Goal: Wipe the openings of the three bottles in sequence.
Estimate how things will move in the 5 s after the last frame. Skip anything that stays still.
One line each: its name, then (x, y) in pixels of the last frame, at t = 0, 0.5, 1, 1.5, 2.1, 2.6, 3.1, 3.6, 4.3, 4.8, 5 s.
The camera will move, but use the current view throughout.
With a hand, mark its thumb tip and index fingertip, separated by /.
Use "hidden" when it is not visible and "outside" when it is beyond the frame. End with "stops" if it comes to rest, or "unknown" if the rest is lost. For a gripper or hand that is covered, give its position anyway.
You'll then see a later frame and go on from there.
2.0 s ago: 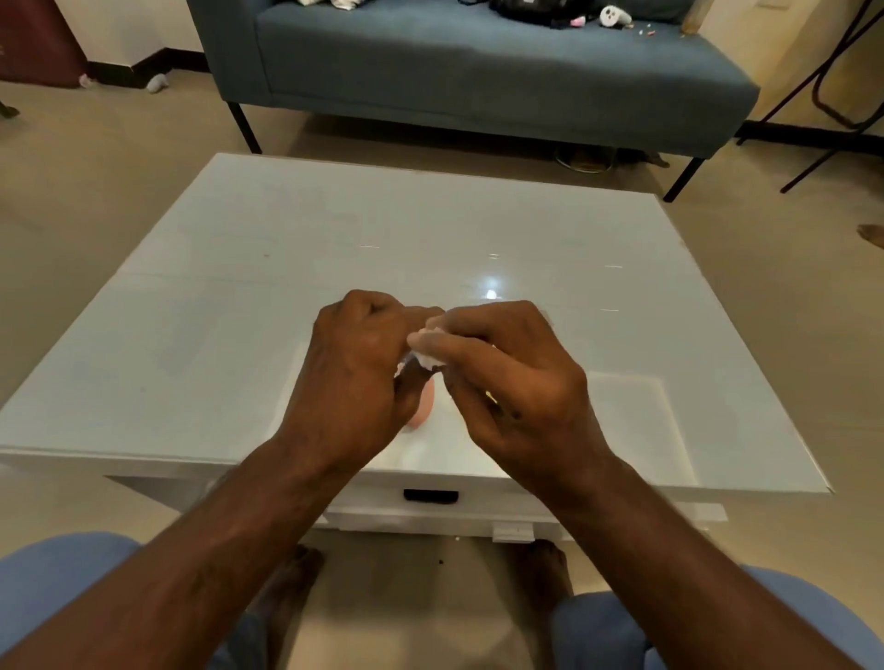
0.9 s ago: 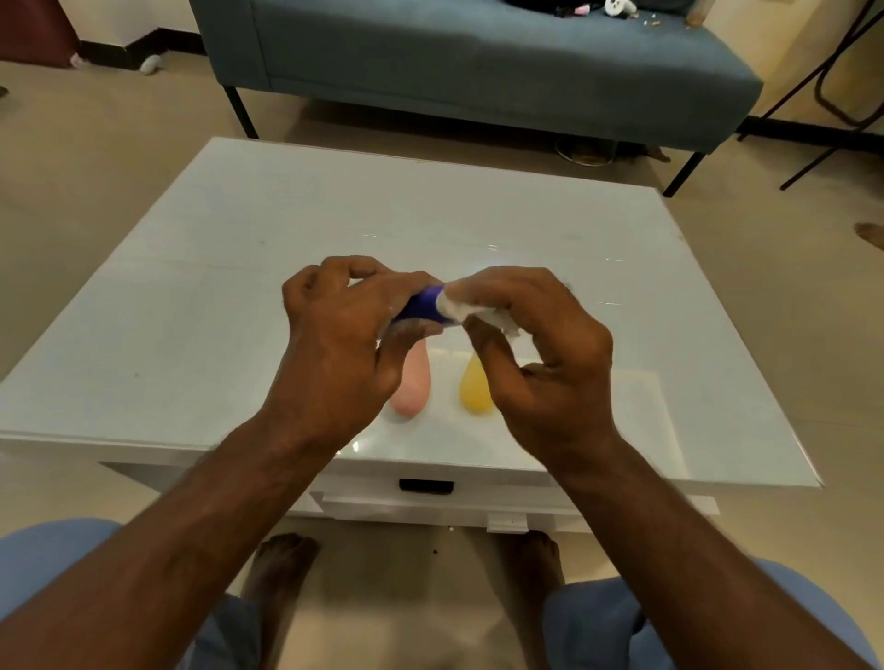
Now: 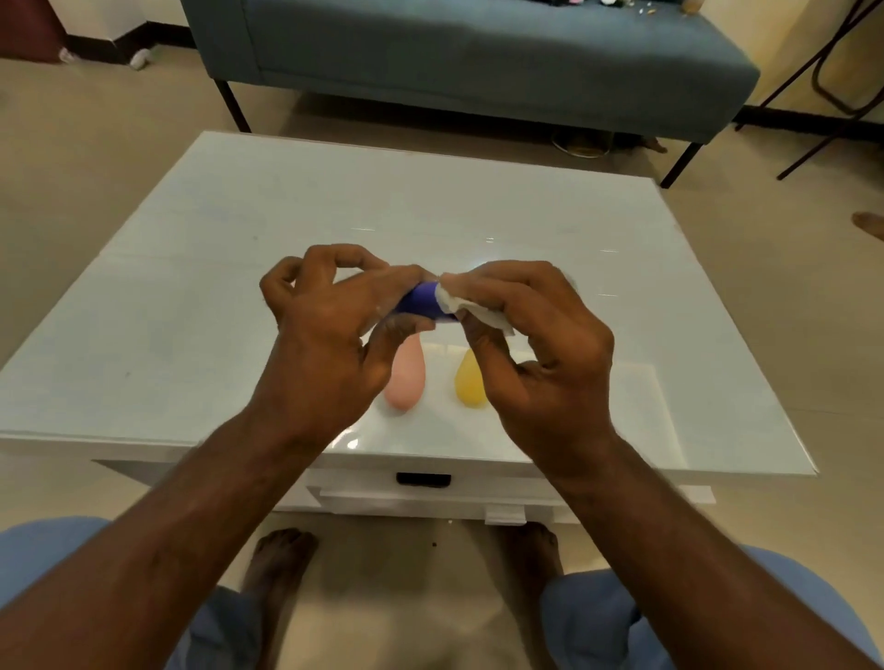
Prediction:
blue lotion bottle: (417, 300) (384, 295) (347, 346) (338, 345) (327, 339) (322, 331) stops
pink bottle: (406, 370) (406, 370) (406, 370) (406, 370) (406, 370) (406, 370) (418, 383) (422, 335) (418, 346) (424, 344) (435, 330)
crumpled white tissue: (470, 307) (491, 305) (488, 314) (493, 310) (487, 313) (483, 315) (485, 316) (477, 304) (468, 319) (460, 334) (502, 310)
left hand: (413, 320)/(409, 270) (372, 313)/(379, 278) (326, 381)/(343, 323) (340, 398)/(336, 344) (321, 397)/(325, 345) (380, 415)/(427, 355) (421, 378)/(424, 345) (421, 338)/(427, 304) (434, 336)/(438, 326) (425, 348)/(441, 327) (419, 336)/(436, 300)
right hand: (471, 308)/(470, 282) (493, 309)/(483, 293) (488, 319)/(476, 302) (491, 315)/(480, 297) (484, 317)/(474, 300) (478, 322)/(470, 300) (482, 319)/(475, 300) (476, 309)/(468, 287) (462, 324)/(460, 309) (459, 333)/(458, 323) (482, 303)/(484, 295)

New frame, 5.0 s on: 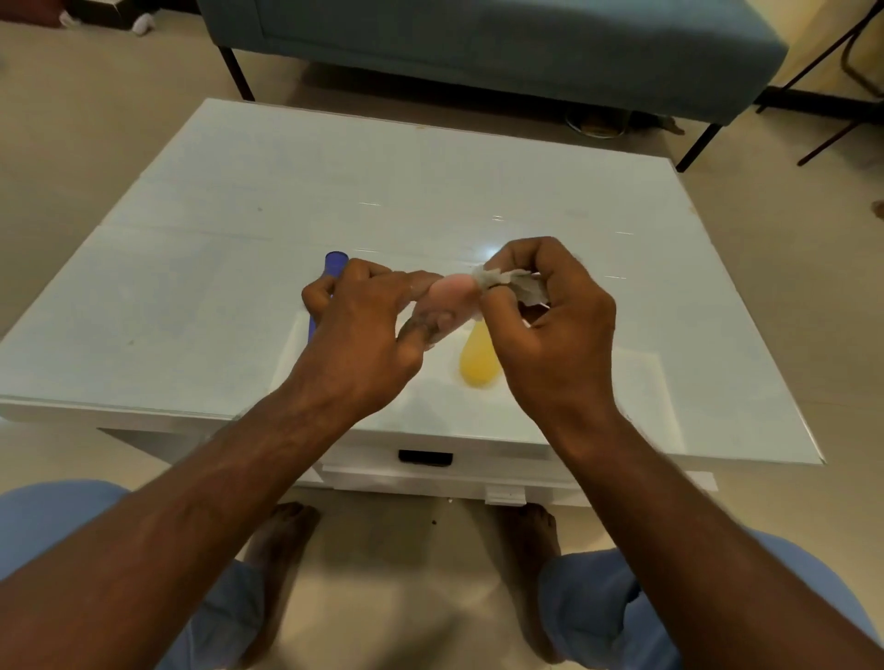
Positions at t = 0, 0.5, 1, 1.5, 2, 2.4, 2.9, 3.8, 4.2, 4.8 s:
pink bottle: (442, 301) (443, 315) (427, 352) (416, 333) stops
yellow bottle: (481, 352) (481, 352) (481, 352) (481, 352) (486, 342) (494, 307) (433, 296) (438, 318) (447, 317) (443, 291)
crumpled white tissue: (511, 285) (508, 292) (516, 288) (521, 348) (515, 337) (510, 326) (503, 312) (483, 287) (477, 277) (531, 283)
left hand: (424, 311)/(442, 274) (434, 324)/(447, 298) (408, 377)/(434, 326) (408, 380)/(415, 320) (424, 371)/(420, 306) (426, 358)/(434, 286) (444, 310)/(440, 276) (465, 320)/(450, 314) (467, 318)/(452, 325) (466, 300)/(453, 291)
right hand: (491, 278)/(492, 269) (490, 287)/(485, 282) (531, 274)/(527, 270) (523, 353)/(502, 365) (459, 361)/(522, 352) (501, 327)/(522, 356) (508, 267)/(486, 295) (498, 273)/(481, 260) (495, 284)/(477, 257) (508, 268)/(508, 246)

